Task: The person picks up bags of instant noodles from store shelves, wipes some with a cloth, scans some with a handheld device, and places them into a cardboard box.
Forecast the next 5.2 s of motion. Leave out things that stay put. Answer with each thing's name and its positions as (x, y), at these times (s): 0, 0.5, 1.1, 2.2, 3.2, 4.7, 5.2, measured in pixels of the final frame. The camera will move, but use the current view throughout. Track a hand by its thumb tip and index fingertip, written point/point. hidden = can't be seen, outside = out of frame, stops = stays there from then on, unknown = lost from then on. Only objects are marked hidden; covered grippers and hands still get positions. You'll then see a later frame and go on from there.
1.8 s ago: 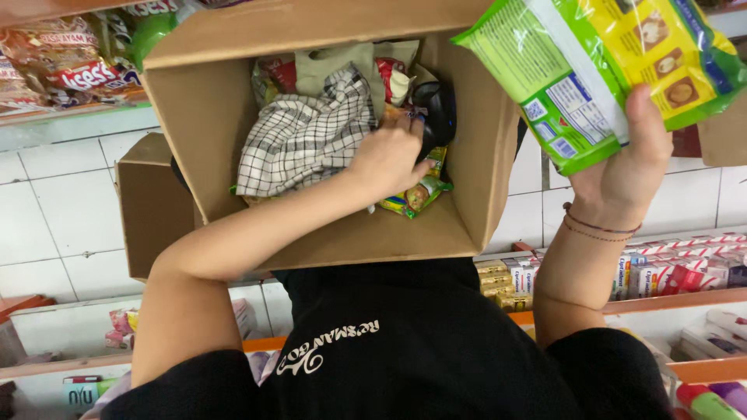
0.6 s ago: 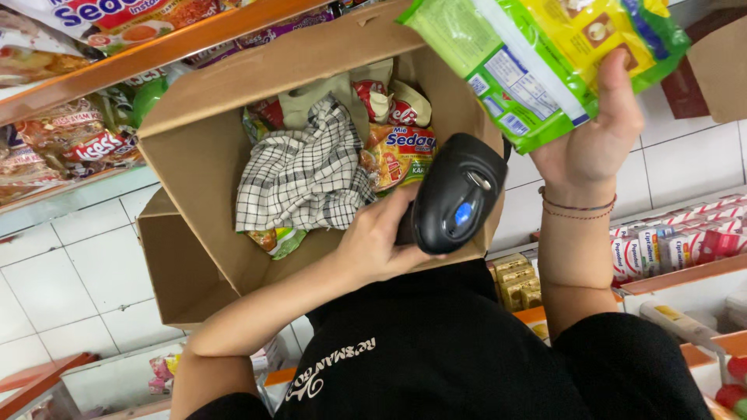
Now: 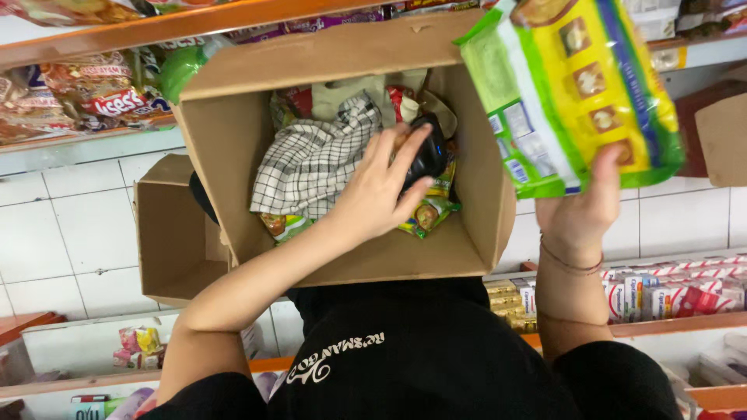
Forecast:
green Mie Sedaap Soto noodle packet: (570, 99) (383, 98) outside hidden hidden hidden hidden
black handheld barcode scanner: (423, 154) (422, 183) stops
yellow Mie Sedaap Kari Ayam noodle packet: (413, 153) (413, 153) (413, 153) (413, 153) (413, 153) (401, 156) (380, 158)
left hand: (429, 188)/(421, 129) (353, 157)/(372, 129) (196, 140)/outside unknown
right hand: (616, 148)/(594, 96) (453, 186)/(564, 62) (440, 42)/outside unknown

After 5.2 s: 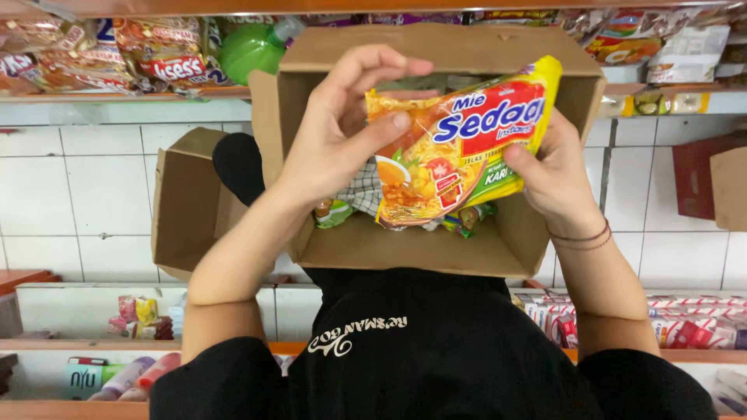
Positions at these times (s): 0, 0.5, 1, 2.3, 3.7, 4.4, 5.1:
yellow Mie Sedaap Kari Ayam noodle packet: (461, 146) (468, 133) (459, 109) hidden hidden hidden hidden
left hand: (401, 121)/(401, 75) (345, 107)/(363, 97) (314, 66)/(316, 64) unknown
right hand: (502, 147)/(506, 102) (576, 121)/(544, 89) (612, 68)/(556, 73) unknown

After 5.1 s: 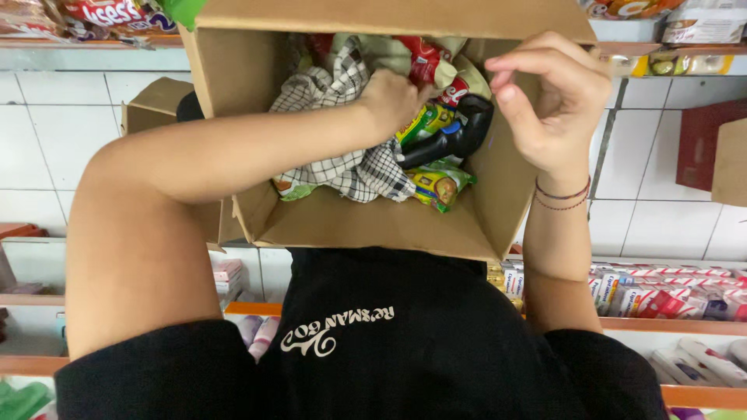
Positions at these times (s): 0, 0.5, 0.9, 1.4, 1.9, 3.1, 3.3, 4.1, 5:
green Mie Sedaap Soto noodle packet: (425, 124) (429, 129) (447, 143) (532, 75) (508, 29) hidden hidden hidden hidden
left hand: (402, 107)/(419, 92) (406, 117)/(421, 104) (428, 129)/(440, 118) (419, 73)/outside (352, 12)/outside (379, 77)/outside unknown
right hand: (498, 78)/(496, 61) (496, 71)/(494, 58) (460, 127)/(461, 71) (541, 117)/(556, 53) (638, 64)/outside (734, 74)/outside unknown

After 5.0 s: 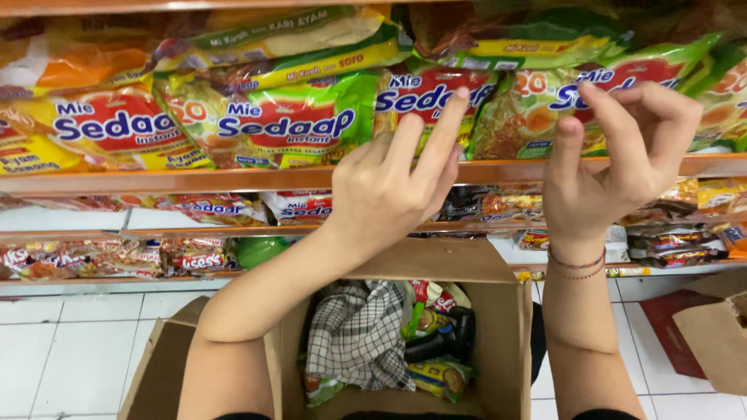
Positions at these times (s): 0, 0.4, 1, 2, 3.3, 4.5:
black and white checkered cloth: (356, 336) (356, 336) (352, 326) (327, 287) hidden hidden
green Mie Sedaap Soto noodle packet: (324, 390) (324, 390) (324, 390) (324, 390) (440, 311) (448, 307)
left hand: (443, 144)/(458, 88) (374, 257)/(367, 235) (347, 326)/(392, 299) (326, 344)/(326, 332) (380, 294)/(360, 260) (371, 285)/(381, 272)
right hand: (565, 110)/(580, 91) (447, 260)/(451, 250) (405, 277)/(403, 276) (405, 277)/(396, 274) (423, 315)/(431, 274) (520, 287)/(503, 286)

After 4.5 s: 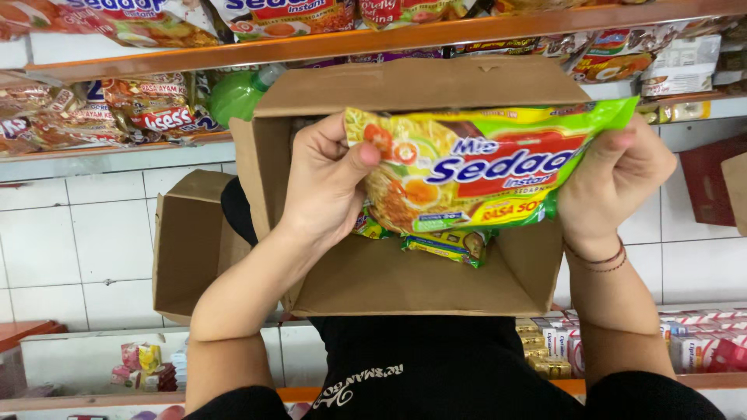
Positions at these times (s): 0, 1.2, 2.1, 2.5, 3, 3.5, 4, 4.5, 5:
black handheld barcode scanner: hidden (473, 181) (431, 152) (386, 135) (398, 169) (396, 175) (437, 250) (463, 263) (441, 197)
green Mie Sedaap Soto noodle packet: (484, 169) (659, 198) (591, 150) (527, 121) (504, 116) (515, 124) (535, 140) (531, 131) (547, 133)
left hand: (375, 150)/(390, 128) (445, 206)/(446, 188) (459, 219)/(456, 202) (432, 200)/(421, 184) (439, 219)/(424, 200) (434, 214)/(424, 191) (415, 285)/(414, 237) (433, 287)/(438, 244) (406, 206)/(417, 188)
right hand: (618, 135)/(576, 135) outside/(676, 137) (672, 153)/(626, 120) (529, 172)/(539, 96) (525, 163)/(541, 57) (517, 154)/(574, 53) (574, 162)/(587, 84) (568, 144)/(580, 106) (560, 149)/(580, 102)

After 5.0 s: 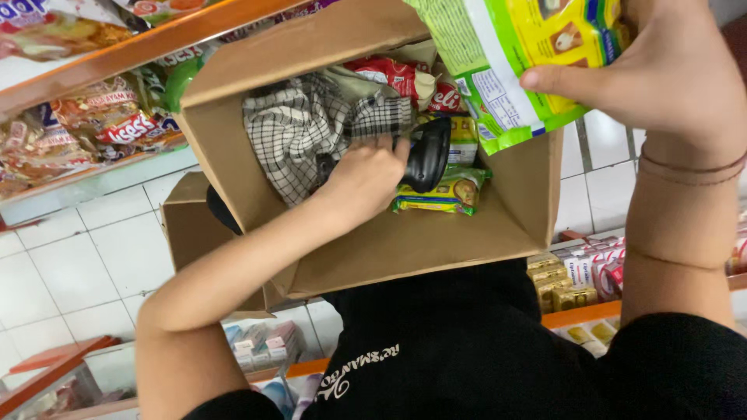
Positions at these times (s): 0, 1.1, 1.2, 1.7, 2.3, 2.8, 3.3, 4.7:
green Mie Sedaap Soto noodle packet: (525, 56) (554, 70) (533, 55) (489, 69) hidden hidden hidden hidden
left hand: (385, 172)/(393, 150) (457, 204)/(447, 102) (472, 190)/(439, 83) (388, 155)/(326, 5) unknown
right hand: (527, 81)/(546, 13) (669, 148)/(622, 22) (554, 194)/(551, 68) (589, 73)/outside unknown

